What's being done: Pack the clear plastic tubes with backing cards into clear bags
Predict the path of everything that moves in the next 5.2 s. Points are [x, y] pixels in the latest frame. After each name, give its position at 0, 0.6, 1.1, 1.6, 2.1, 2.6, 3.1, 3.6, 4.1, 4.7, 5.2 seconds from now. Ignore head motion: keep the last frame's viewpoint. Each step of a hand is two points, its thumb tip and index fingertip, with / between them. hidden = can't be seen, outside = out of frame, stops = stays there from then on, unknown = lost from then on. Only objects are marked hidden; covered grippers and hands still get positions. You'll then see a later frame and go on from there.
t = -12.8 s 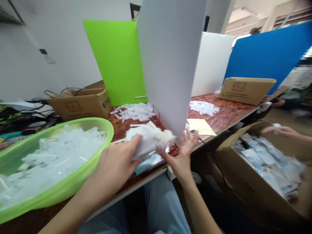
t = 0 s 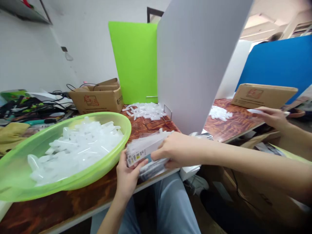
thick stack of clear bags with backing cards: [152, 168] [147, 165] [153, 153] [152, 152] [153, 153] [156, 151] [155, 144] [154, 146] [157, 144] [161, 145] [159, 147]
left hand: [147, 160]/[133, 149] [146, 177]/[134, 150] [149, 163]/[138, 148] [150, 166]/[137, 149] [154, 169]/[139, 149] [149, 164]/[136, 149] [152, 154]/[134, 139] [153, 155]/[133, 140] [153, 153]/[134, 137] [157, 158]/[140, 141] [158, 159]/[144, 143]
right hand: [167, 164]/[159, 166] [154, 161]/[149, 157] [155, 167]/[155, 148] [159, 156]/[161, 135] [147, 173]/[141, 146] [180, 146]/[180, 118] [164, 145]/[168, 127] [166, 145]/[165, 135] [165, 145]/[168, 132] [169, 149]/[175, 135] [154, 144]/[148, 139]

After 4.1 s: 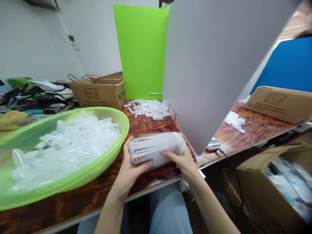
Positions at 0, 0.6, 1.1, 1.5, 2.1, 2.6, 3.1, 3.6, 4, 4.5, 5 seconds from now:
thick stack of clear bags with backing cards: [156, 150] [161, 151] [161, 154] [161, 156] [160, 153] [165, 156] [157, 154] [160, 161] [167, 146] [163, 146] [161, 149]
left hand: [151, 161]/[131, 138] [154, 165]/[138, 143] [155, 167]/[141, 146] [153, 168]/[142, 152] [153, 169]/[138, 152] [151, 170]/[139, 152] [154, 164]/[137, 142] [156, 172]/[142, 153] [162, 137]/[161, 138] unknown
right hand: [165, 152]/[170, 136] [170, 156]/[178, 139] [153, 151]/[146, 144] [153, 143]/[149, 148] [148, 150]/[146, 152] [175, 169]/[199, 135] [166, 159]/[169, 140] [173, 172]/[173, 149] [176, 150]/[176, 141] [173, 143]/[171, 143] [171, 143]/[178, 132]

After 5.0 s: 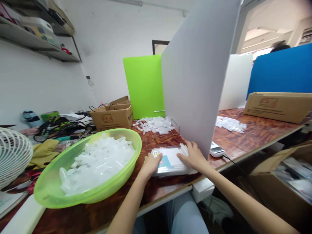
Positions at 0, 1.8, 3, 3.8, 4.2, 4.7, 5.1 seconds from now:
green plastic basin of clear tubes: [92, 166] [128, 133] [117, 137] stops
clear bag with backing card: hidden hidden [163, 155] [129, 165] [129, 161] [137, 168] [129, 174]
clear plastic tube: hidden hidden hidden hidden [164, 172] [152, 180] [139, 180]
small bunch of clear plastic tubes: hidden hidden hidden [163, 132] [175, 172] [175, 190] [165, 185]
left hand: [160, 155]/[156, 154] [137, 144]/[135, 143] [166, 169]/[168, 165] [125, 170]/[120, 164] [140, 165]/[131, 164] [148, 173]/[132, 165] [137, 177]/[120, 172]
right hand: [178, 154]/[182, 143] [161, 132]/[162, 130] [161, 138]/[161, 135] [164, 133]/[165, 135] [161, 172]/[161, 171] [157, 187]/[154, 178] [148, 185]/[144, 179]

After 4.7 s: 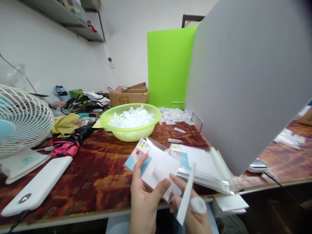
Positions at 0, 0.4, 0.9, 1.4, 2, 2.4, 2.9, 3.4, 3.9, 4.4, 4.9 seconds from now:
clear bag with backing card: [155, 169] [141, 176] [128, 175] [104, 174] [93, 181] stops
clear bag with backing card: hidden hidden hidden hidden [189, 167] [152, 174] [143, 175] [137, 161] [137, 166] [132, 169] [131, 169]
clear plastic tube: [166, 181] [151, 178] [142, 174] hidden hidden hidden hidden hidden hidden hidden hidden
small bunch of clear plastic tubes: [197, 205] [185, 195] [164, 190] [209, 185] [172, 130] [172, 134] [173, 125] [174, 166] [180, 177] [169, 187] [178, 188]
left hand: [164, 174]/[144, 156] [150, 175]/[130, 161] [144, 178]/[129, 164] [109, 174]/[101, 169] [170, 173]/[180, 168] [138, 180]/[137, 172] [132, 168]/[123, 158] [129, 163]/[127, 157] [142, 167]/[119, 161] [147, 174]/[127, 170] [137, 172]/[118, 168]
right hand: [173, 193]/[168, 179] [162, 187]/[158, 178] [148, 187]/[143, 184] [193, 174]/[191, 168] [173, 131]/[174, 128] [173, 136]/[173, 131] [175, 128]/[173, 124] [179, 170]/[174, 160] [185, 180]/[179, 163] [177, 186]/[174, 171] [182, 185]/[180, 170]

